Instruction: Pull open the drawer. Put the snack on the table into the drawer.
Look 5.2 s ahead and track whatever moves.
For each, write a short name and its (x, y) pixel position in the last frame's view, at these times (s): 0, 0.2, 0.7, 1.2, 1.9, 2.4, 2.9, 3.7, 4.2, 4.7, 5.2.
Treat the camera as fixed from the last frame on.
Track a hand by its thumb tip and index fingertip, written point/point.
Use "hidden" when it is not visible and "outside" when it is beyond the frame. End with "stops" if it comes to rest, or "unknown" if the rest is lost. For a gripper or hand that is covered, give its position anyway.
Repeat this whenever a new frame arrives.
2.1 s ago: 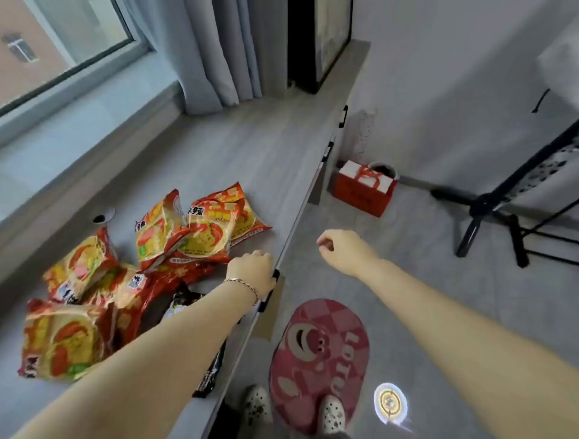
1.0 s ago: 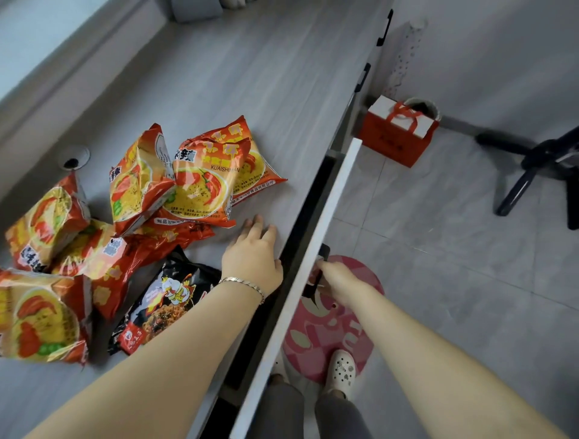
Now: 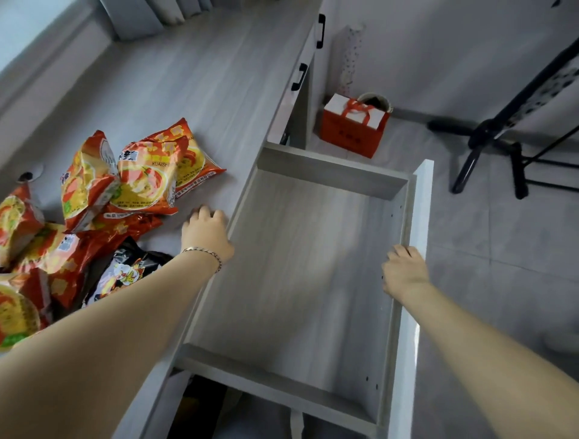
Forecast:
grey wooden drawer with white front: (303, 281) (307, 280) (323, 279) stops
orange noodle packet: (147, 178) (147, 178) (147, 178) (152, 178) (286, 227) (298, 237) (301, 224) stops
orange noodle packet: (188, 158) (188, 158) (188, 158) (181, 150) (348, 226) (351, 238) (351, 227) stops
black noodle packet: (127, 276) (127, 276) (127, 276) (127, 276) (127, 276) (127, 276) (127, 276) (212, 232) (348, 248) (347, 254) (358, 244)
orange noodle packet: (56, 258) (56, 258) (56, 258) (56, 258) (56, 258) (56, 258) (56, 258) (110, 226) (281, 237) (283, 249) (250, 248)
orange noodle packet: (127, 224) (127, 224) (127, 224) (127, 224) (127, 224) (127, 224) (127, 224) (127, 224) (127, 224) (127, 224) (133, 204)
orange noodle packet: (89, 181) (89, 181) (89, 181) (89, 181) (89, 181) (89, 181) (89, 181) (89, 181) (89, 181) (89, 181) (68, 179)
left hand: (226, 243)/(218, 224) (225, 242)/(217, 224) (140, 207)/(132, 177) (168, 213)/(140, 158) (301, 253)/(272, 205) (294, 258)/(293, 240) (113, 244)/(95, 219) (106, 202)/(96, 219) (278, 221)/(277, 226) (297, 235)/(302, 239) (86, 213)/(71, 189)
right hand: (387, 278)/(385, 269) (396, 285)/(393, 272) (208, 189)/(224, 180) (198, 174)/(203, 189) (357, 238)/(358, 246) (356, 269)/(355, 275) (174, 247)/(193, 235) (208, 209)/(230, 207) (351, 242)/(365, 265) (342, 238)/(342, 230) (140, 218)/(162, 187)

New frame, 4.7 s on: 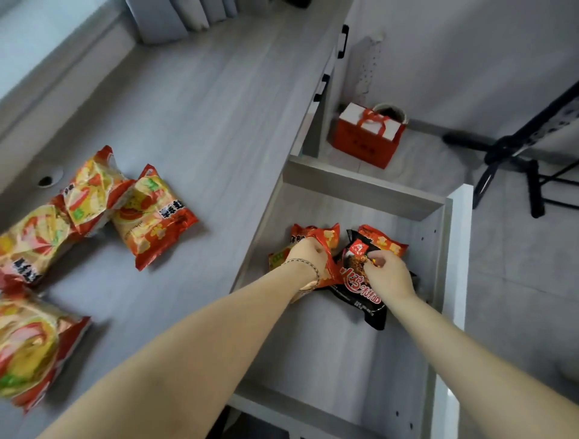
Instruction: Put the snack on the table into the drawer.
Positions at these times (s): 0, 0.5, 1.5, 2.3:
black noodle packet: (369, 276) (380, 265) stops
orange noodle packet: (306, 270) (273, 269) stops
orange noodle packet: (152, 215) (156, 217) (334, 292) (361, 342)
orange noodle packet: (95, 192) (87, 188) (278, 257) (309, 308)
left hand: (321, 257)/(327, 262) (108, 226)/(94, 200) (281, 273)/(265, 292) (286, 279)/(290, 279)
right hand: (367, 262)/(366, 252) (163, 234)/(186, 202) (318, 327)/(362, 266) (328, 284)/(325, 275)

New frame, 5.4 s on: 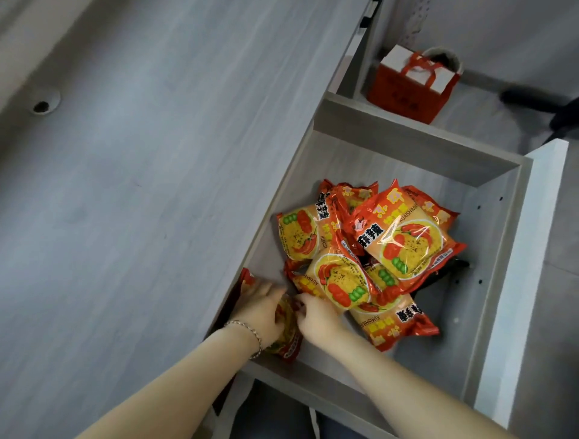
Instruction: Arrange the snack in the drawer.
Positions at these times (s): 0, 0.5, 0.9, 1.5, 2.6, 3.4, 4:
orange noodle packet: (309, 229) (309, 229) (309, 229) (309, 229) (309, 229) (309, 229) (323, 229)
orange noodle packet: (391, 312) (391, 312) (391, 312) (391, 312) (368, 313) (347, 350) (344, 348)
orange noodle packet: (337, 276) (330, 280) (322, 280) (276, 314) stops
orange noodle packet: (270, 317) (268, 317) (276, 335) hidden hidden hidden hidden
left hand: (282, 313)/(287, 278) (282, 337)/(286, 283) (308, 258)/(286, 237) (266, 308)/(291, 264) (336, 291)/(321, 276) (353, 341)/(357, 320) (331, 258)/(310, 201)
right hand: (296, 307)/(292, 295) (345, 264)/(352, 269) (349, 272)/(360, 266) (293, 300)/(298, 299) (354, 304)/(372, 299) (366, 316)/(362, 317) (361, 288)/(353, 286)

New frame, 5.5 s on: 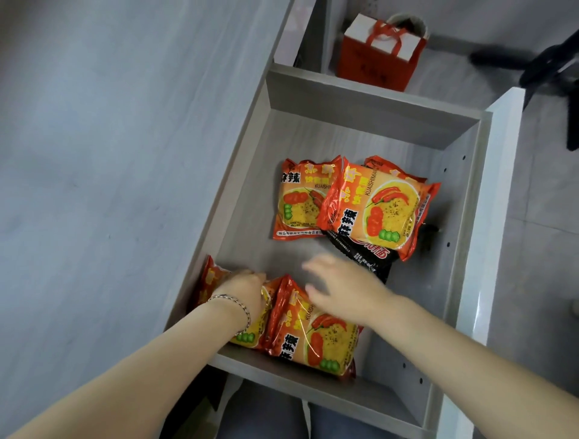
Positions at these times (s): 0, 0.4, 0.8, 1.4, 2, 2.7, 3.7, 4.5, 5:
orange noodle packet: (304, 199) (304, 199) (304, 199) (304, 199) (299, 172) (266, 207) (254, 241) stops
black noodle packet: (369, 248) (369, 248) (369, 248) (369, 248) (369, 248) (369, 248) (369, 248) (326, 201) (289, 176)
orange noodle packet: (378, 208) (372, 205) (256, 247) (247, 245) (258, 243) (260, 263) hidden hidden hidden
left hand: (261, 291)/(264, 275) (259, 292)/(266, 272) (257, 291)/(223, 247) (260, 274)/(244, 229) (251, 261)/(261, 222) (275, 213)/(263, 218) (286, 245)/(272, 214) (326, 201)/(312, 193) (292, 181)/(284, 201)
right hand: (303, 282)/(299, 260) (358, 240)/(365, 165) (253, 272)/(262, 217) (258, 224)/(248, 212) (300, 211)/(314, 151) (286, 204)/(301, 193) (324, 195)/(327, 170) (326, 205)/(334, 173) (305, 177)/(308, 182)

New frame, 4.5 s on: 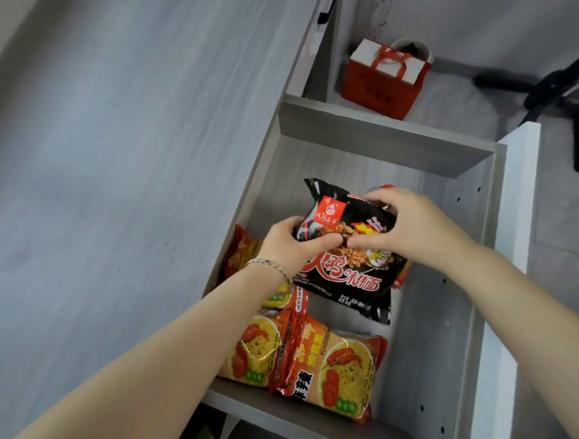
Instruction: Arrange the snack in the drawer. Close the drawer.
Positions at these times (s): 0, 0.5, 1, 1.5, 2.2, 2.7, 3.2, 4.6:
grey wooden drawer with white front: (353, 276) (353, 276) (353, 276) (353, 276) (353, 276) (353, 276) (338, 283) (235, 228)
orange noodle packet: (401, 270) (401, 270) (401, 270) (401, 270) (346, 277) (338, 294) (338, 294) hidden
black noodle packet: (348, 249) (309, 215) (285, 207) (281, 206) (281, 205) (281, 205) (281, 205) hidden
left hand: (341, 236)/(326, 226) (305, 213)/(296, 231) (285, 262)/(266, 242) (277, 260)/(258, 241) (277, 257)/(257, 234) (273, 262)/(266, 227) (231, 236)/(230, 199) (224, 242)/(230, 210)
right hand: (343, 244)/(349, 207) (318, 210)/(321, 213) (287, 200)/(300, 198) (306, 209)/(324, 202) (345, 314)/(345, 241) (352, 257)/(355, 243) (452, 283)/(498, 282) (260, 215)/(265, 222)

